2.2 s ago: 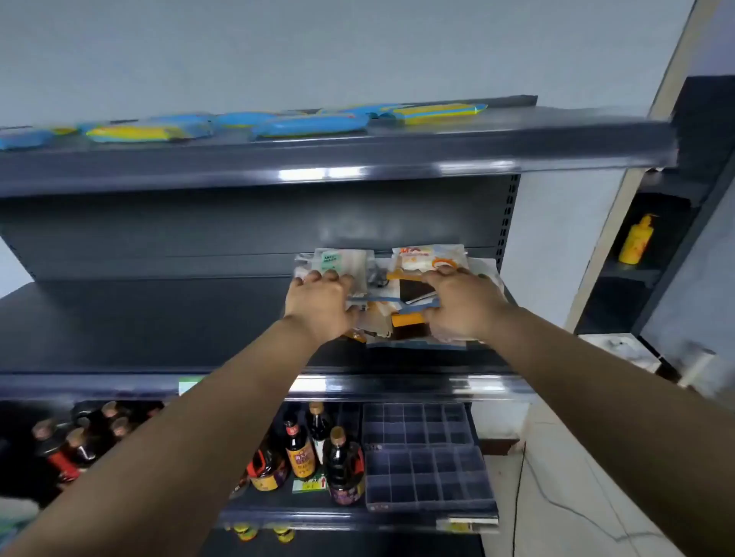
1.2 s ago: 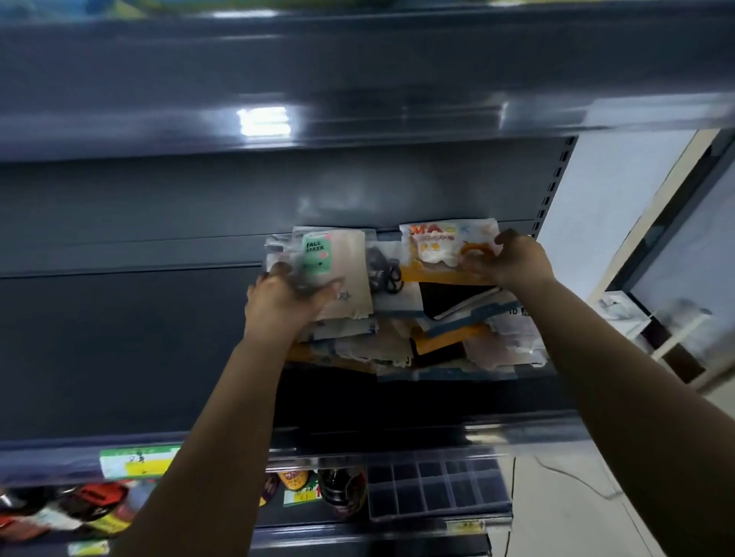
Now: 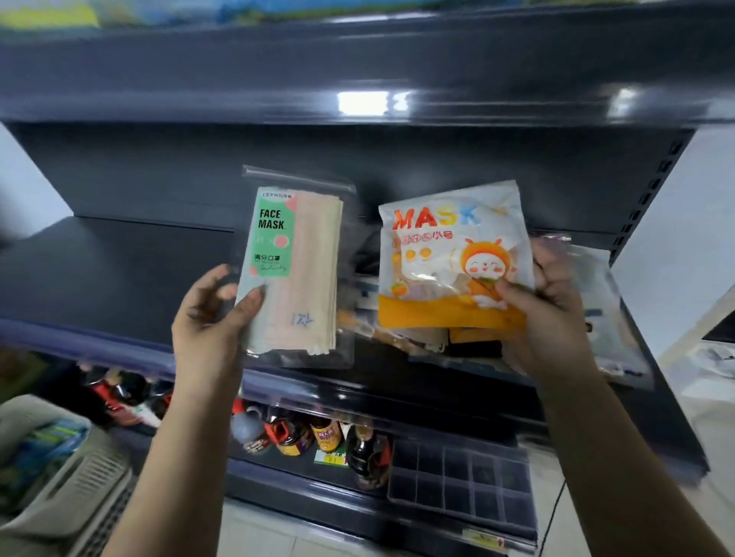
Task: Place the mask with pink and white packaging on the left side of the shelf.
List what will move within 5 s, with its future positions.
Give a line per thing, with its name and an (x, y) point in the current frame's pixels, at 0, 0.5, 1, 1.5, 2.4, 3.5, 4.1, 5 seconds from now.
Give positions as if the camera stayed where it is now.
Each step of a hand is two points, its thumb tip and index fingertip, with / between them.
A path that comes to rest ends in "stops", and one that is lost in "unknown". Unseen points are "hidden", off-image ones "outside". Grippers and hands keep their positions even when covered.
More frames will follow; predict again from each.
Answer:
pink and white face mask pack: (295, 270) (103, 313) outside outside outside (28, 252) stops
orange cartoon mask pack: (455, 258) (294, 279) (113, 308) (55, 287) (80, 263) (125, 267) (134, 258) (134, 258)
left hand: (262, 295)/(237, 271) (56, 345)/(9, 326) outside outside outside (16, 276)/(29, 264) (54, 250)/(71, 232) (253, 319)/(272, 282)
right hand: (492, 282)/(506, 240) (317, 307)/(344, 254) (105, 342)/(139, 285) (35, 309)/(67, 263) (37, 268)/(63, 240) (50, 281)/(89, 252) (78, 257)/(101, 246) (288, 361)/(328, 323)

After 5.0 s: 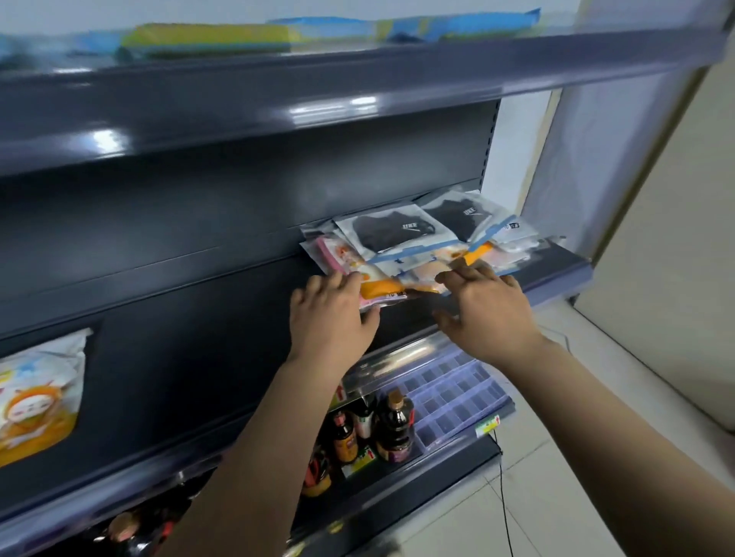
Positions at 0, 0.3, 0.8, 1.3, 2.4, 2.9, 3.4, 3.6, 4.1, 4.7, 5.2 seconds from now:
black mask pack: (390, 232) (390, 232) (390, 232) (411, 209) (435, 206) (396, 234) (279, 303) (227, 332) (184, 332) (186, 358) (188, 353)
white and blue face mask pack: hidden hidden hidden (355, 217) (382, 250) (339, 282) (172, 402) (78, 462) outside outside outside
left hand: (377, 299)/(360, 270) (400, 260)/(382, 239) (392, 242)/(370, 227) (417, 227)/(388, 219) (389, 266)/(373, 256) (354, 315)/(337, 307) (177, 460)/(136, 466) (68, 539)/outside outside outside outside
right hand: (431, 308)/(433, 271) (455, 263)/(453, 233) (442, 235)/(440, 222) (433, 207)/(434, 204) (470, 204)/(462, 189) (436, 231)/(433, 208) (337, 292)/(326, 260) (287, 321)/(282, 288) (236, 323)/(232, 288) (203, 325)/(228, 285) outside

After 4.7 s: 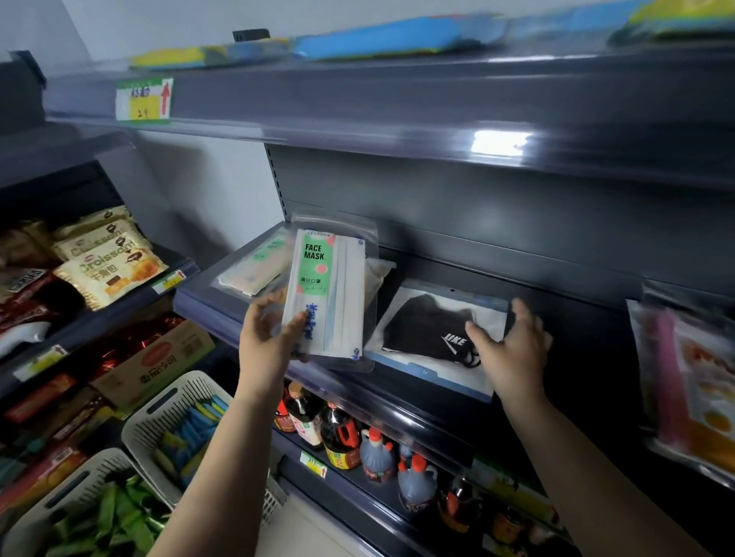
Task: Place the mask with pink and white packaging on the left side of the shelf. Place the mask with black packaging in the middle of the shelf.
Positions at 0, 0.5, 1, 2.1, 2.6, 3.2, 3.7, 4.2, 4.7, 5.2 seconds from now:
white and blue face mask pack: (328, 293) (305, 267) (272, 257) stops
left hand: (304, 312)/(287, 298) (260, 276)/(251, 264) (223, 268)/(219, 254) (309, 261)/(314, 235) (508, 368)/(516, 305) outside outside outside outside outside
right hand: (469, 323)/(513, 300) (305, 297)/(334, 266) (257, 275)/(288, 256) (326, 276)/(343, 252) (535, 409)/(564, 345) outside outside outside outside outside

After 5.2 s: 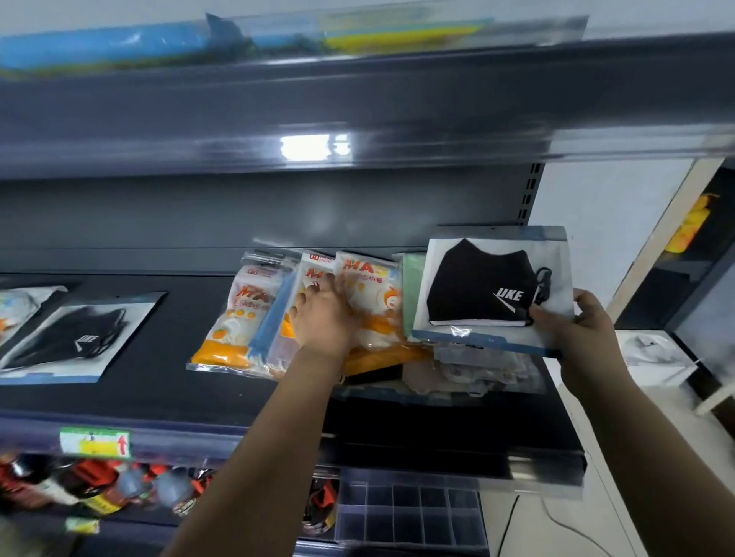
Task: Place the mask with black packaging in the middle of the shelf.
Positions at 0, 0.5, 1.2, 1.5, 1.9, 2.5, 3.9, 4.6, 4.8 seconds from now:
black mask pack: (491, 287) (456, 284) (318, 309) (232, 328) (92, 359) (42, 348) (100, 335) stops
orange cartoon mask pack: (370, 296) (322, 297) (196, 373) (55, 400) outside outside outside outside outside
left hand: (359, 310)/(326, 279) (294, 302)/(273, 274) (148, 397)/(133, 380) outside outside outside outside outside outside
right hand: (530, 306)/(548, 294) (493, 302)/(504, 280) (346, 328)/(355, 291) (254, 350)/(267, 306) (101, 391)/(121, 343) (34, 369)/(73, 330) outside outside outside/(23, 299)

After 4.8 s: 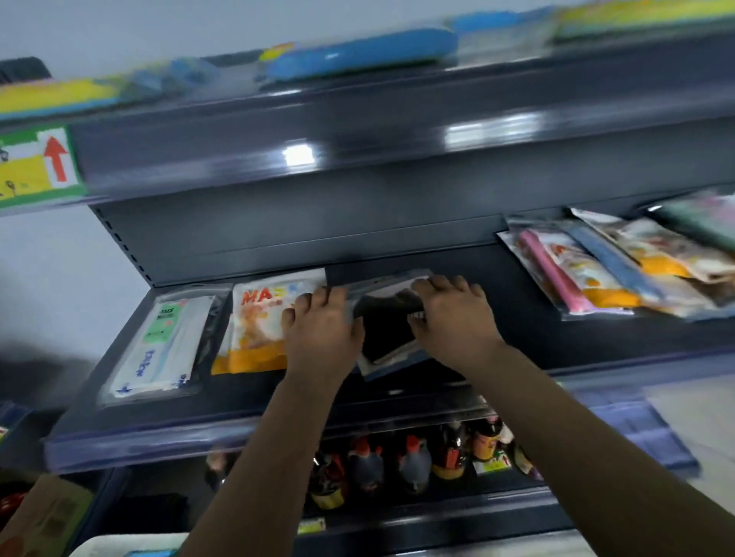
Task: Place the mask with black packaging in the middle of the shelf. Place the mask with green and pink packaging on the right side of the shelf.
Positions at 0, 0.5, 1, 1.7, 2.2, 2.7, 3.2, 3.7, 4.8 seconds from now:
green and pink mask pack: (703, 218) (703, 218) (703, 218) (703, 218) (709, 236) outside outside outside (602, 302)
pastel lilac face mask pack: hidden hidden hidden hidden outside outside outside outside (603, 366)
left hand: (359, 311)/(340, 281) (600, 320)/(569, 281) outside/(713, 267) outside outside/(731, 237) outside outside outside (611, 438)/(604, 409)
right hand: (407, 313)/(413, 276) (658, 328)/(650, 287) outside outside outside outside outside outside (729, 339)/(702, 283)

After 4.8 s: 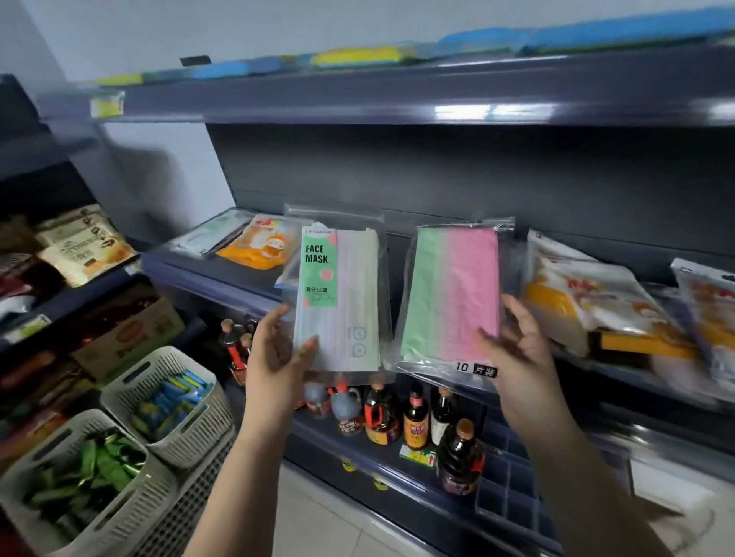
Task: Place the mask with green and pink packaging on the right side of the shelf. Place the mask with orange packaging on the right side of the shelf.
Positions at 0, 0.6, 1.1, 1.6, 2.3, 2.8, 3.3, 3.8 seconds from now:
green and pink mask pack: (452, 299) (416, 271) (402, 279) stops
pastel lilac face mask pack: (338, 299) (303, 270) (307, 228) (271, 212) (207, 220) (207, 232) stops
left hand: (312, 339)/(295, 306) (282, 297)/(267, 275) (288, 248)/(279, 228) (241, 224)/(236, 204) (182, 224)/(181, 218) (187, 225)/(187, 208) (248, 231)/(257, 208) (333, 261)/(345, 233)
right hand: (469, 337)/(493, 294) (413, 286)/(441, 259) (379, 270)/(398, 242) (273, 239)/(295, 222) (196, 238)/(229, 221) (204, 228)/(218, 219) (256, 237)/(275, 218) (346, 275)/(372, 253)

